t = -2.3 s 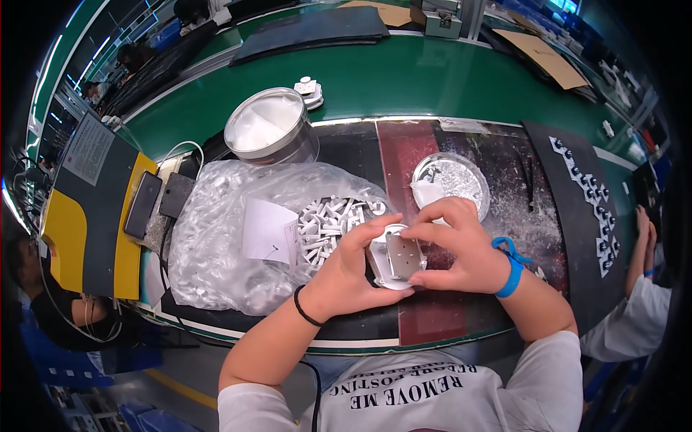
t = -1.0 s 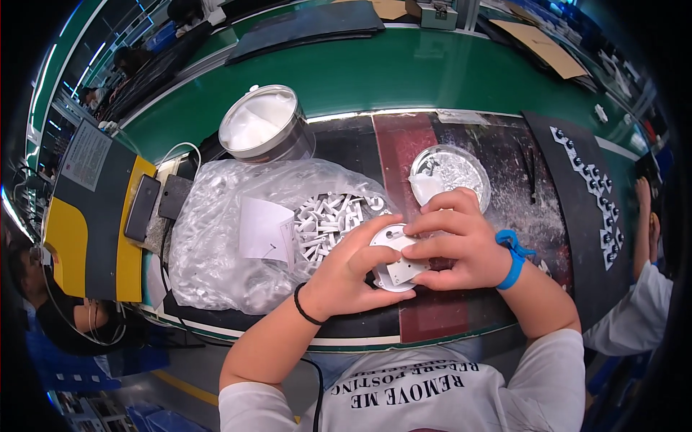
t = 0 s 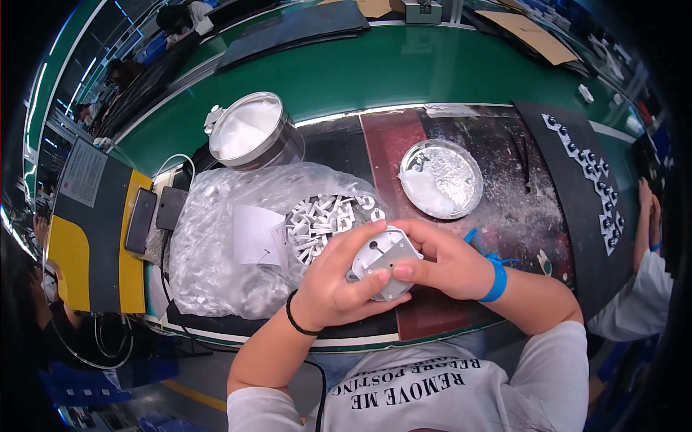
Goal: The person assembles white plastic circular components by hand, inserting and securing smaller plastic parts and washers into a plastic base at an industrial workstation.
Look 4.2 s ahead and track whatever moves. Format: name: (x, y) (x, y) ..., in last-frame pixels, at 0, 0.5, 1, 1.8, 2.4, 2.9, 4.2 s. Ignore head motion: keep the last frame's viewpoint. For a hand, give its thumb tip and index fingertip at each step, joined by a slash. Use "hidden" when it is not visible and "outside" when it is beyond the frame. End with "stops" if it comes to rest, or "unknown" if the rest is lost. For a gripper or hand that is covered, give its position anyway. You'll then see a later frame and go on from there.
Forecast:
white round plastic base: (383, 262) (330, 230) (322, 219) (339, 222) (341, 228) (340, 232) (360, 243)
square perforated plate: (390, 270) (333, 224) (319, 211) (339, 215) (340, 222) (341, 228) (362, 242)
left hand: (400, 295)/(405, 270) (366, 270)/(322, 225) (359, 253)/(310, 207) (368, 254)/(333, 211) (369, 264)/(334, 219) (366, 269)/(336, 222) (383, 285)/(364, 235)
right hand: (398, 267)/(375, 234) (390, 244)/(378, 219) (359, 260)/(353, 249) (338, 237)/(321, 221) (457, 180)/(455, 170) (460, 194)/(458, 188) (462, 194)/(447, 190)

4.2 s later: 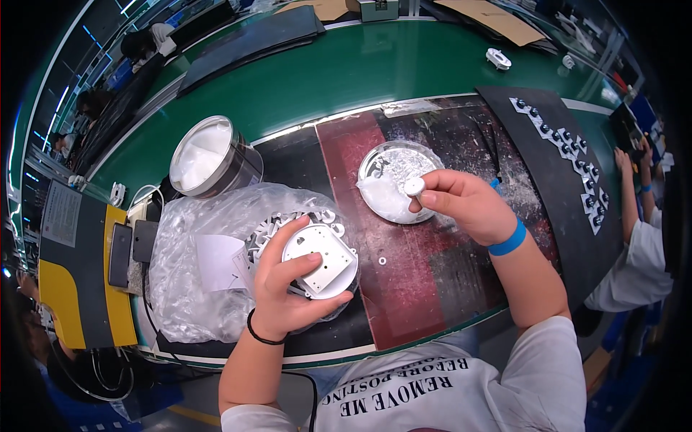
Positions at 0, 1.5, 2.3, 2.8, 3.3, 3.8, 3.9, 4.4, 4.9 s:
white round plastic base: (319, 261) (359, 274) (366, 274) (362, 276) (357, 279) (364, 279) (363, 278) (358, 277) (343, 269)
square perforated plate: (321, 259) (370, 271) (380, 274) (377, 276) (374, 277) (377, 277) (377, 271) (374, 272) (364, 272)
white round-headed plastic pin: (414, 188) (393, 210) (377, 224) (375, 241) (366, 243) (372, 240) (368, 238) (351, 247) (339, 248)
left hand: (350, 299)/(319, 254) (379, 307)/(373, 270) (385, 305)/(384, 266) (386, 304)/(383, 265) (383, 304)/(377, 265) (386, 307)/(382, 268) (383, 306)/(379, 267) (384, 302)/(377, 262) (380, 295)/(375, 259)
right hand: (422, 197)/(407, 194) (397, 221)/(380, 213) (382, 231)/(364, 224) (376, 245)/(365, 229) (379, 254)/(367, 226) (381, 252)/(371, 225) (397, 241)/(387, 206) (401, 245)/(371, 234) (373, 259)/(364, 214)

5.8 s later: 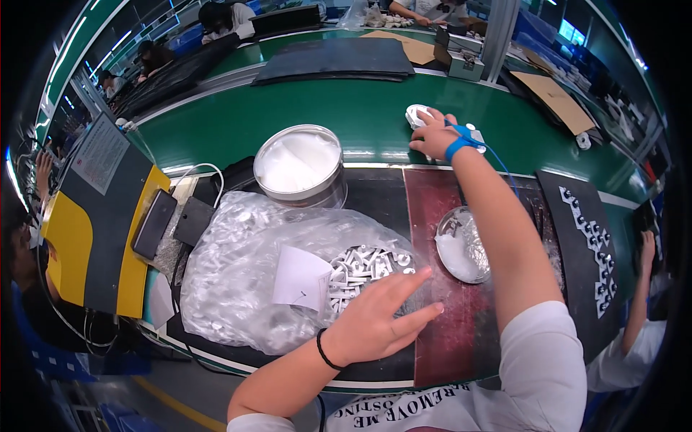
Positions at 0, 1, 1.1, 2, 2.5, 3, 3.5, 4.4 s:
white round plastic base: (418, 116) (444, 325) (447, 324) (446, 322) (440, 312) (440, 308) (446, 319) (447, 320)
square perforated plate: hidden hidden hidden (573, 262) (451, 297) (428, 305) (429, 316) (427, 318)
left hand: (416, 323)/(439, 305) (413, 339)/(432, 312) (410, 340)/(430, 313) (412, 334)/(431, 304) (421, 330)/(416, 278) (424, 328)/(437, 295) (424, 339)/(444, 314) (427, 336)/(441, 311)
right hand: (417, 148)/(416, 139) (489, 330)/(485, 301) (515, 316)/(522, 288) (573, 266)/(575, 253) (454, 297)/(438, 275) (430, 304)/(435, 270) (433, 312)/(430, 277) (435, 313)/(425, 278)

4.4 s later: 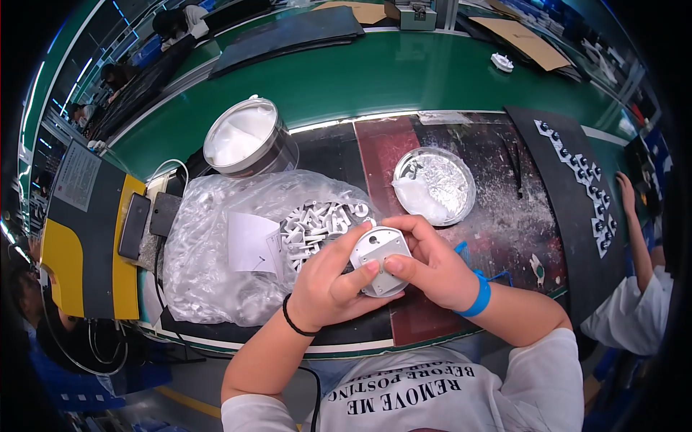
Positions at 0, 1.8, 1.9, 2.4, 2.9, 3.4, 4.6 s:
white round plastic base: (381, 261) (326, 223) (328, 223) (330, 227) (330, 228) (336, 232) (398, 261)
square perforated plate: (384, 268) (324, 215) (325, 215) (327, 219) (325, 221) (333, 226) (403, 261)
white round-headed plastic pin: hidden (373, 254) (373, 254) (378, 260) (410, 228) (440, 195) (412, 209)
left hand: (396, 290)/(386, 256) (353, 255)/(305, 211) (354, 254)/(307, 211) (355, 258)/(310, 215) (353, 259)/(309, 218) (356, 265)/(319, 221) (404, 295)/(401, 251)
right hand: (389, 261)/(380, 227) (394, 255)/(384, 241) (381, 263)/(382, 249) (393, 270)/(390, 260) (433, 217)/(426, 207) (446, 197)/(442, 192) (410, 219)/(391, 208)

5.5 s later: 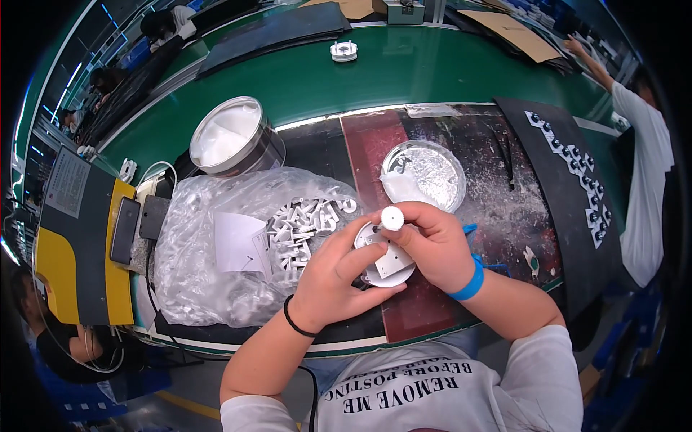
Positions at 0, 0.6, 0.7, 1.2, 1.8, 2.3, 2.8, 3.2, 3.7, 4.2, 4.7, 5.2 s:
white round plastic base: (384, 255) (356, 90) (375, 67) (330, 77) stops
white round plastic base: (344, 52) (344, 52) (344, 52) (297, 60) (313, 77) (370, 273) (322, 236) (311, 225) (310, 224) (310, 223) (311, 227) (316, 221)
square perforated plate: (391, 260) (381, 100) (393, 77) hidden hidden hidden hidden hidden hidden hidden hidden hidden
square perforated plate: hidden hidden hidden hidden hidden hidden hidden hidden hidden hidden (553, 171) (543, 192)
white round-headed plastic pin: (391, 218) (348, 66) (367, 50) (327, 60) (327, 60) (327, 60) (327, 60) (327, 60) (327, 60) (327, 60) (327, 60) hidden
left hand: (394, 288)/(389, 243) (366, 256)/(337, 219) (367, 261)/(352, 226) (361, 264)/(365, 235) (365, 261)/(368, 240) (389, 300)/(378, 254) (321, 264)/(293, 204) (302, 249)/(287, 196) (304, 250)/(290, 196) (290, 234)/(289, 191) (286, 234)/(291, 192) (279, 218)/(318, 193)
right hand: (388, 228)/(377, 205) (386, 96)/(399, 85) (393, 69)/(411, 69) (316, 72)/(307, 60) (327, 73)/(320, 69) (420, 253)/(389, 235) (553, 171)/(565, 160) unknown

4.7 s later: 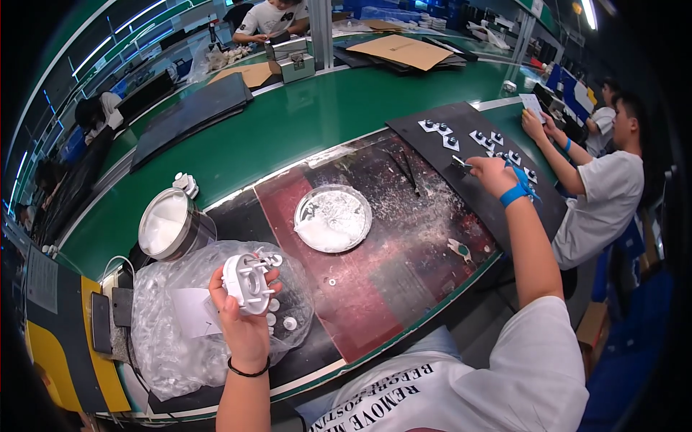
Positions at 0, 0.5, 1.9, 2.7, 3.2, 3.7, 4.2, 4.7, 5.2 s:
white round plastic base: (248, 284) (251, 278) (313, 299) (284, 285) (288, 285) stops
square perforated plate: (461, 163) (436, 188) (318, 304) (304, 290) (306, 293) stops
left hand: (227, 293)/(225, 260) (221, 283)/(246, 256) (289, 293)/(308, 267) (278, 289)/(275, 265) (296, 294)/(276, 268) (303, 298)/(279, 260) (300, 297)/(282, 263) stops
right hand: (473, 170)/(469, 163) (445, 185)/(427, 170) (323, 308)/(314, 302) (317, 304)/(295, 277) (327, 303)/(302, 290) (330, 302)/(306, 284) (332, 303)/(306, 288) stops

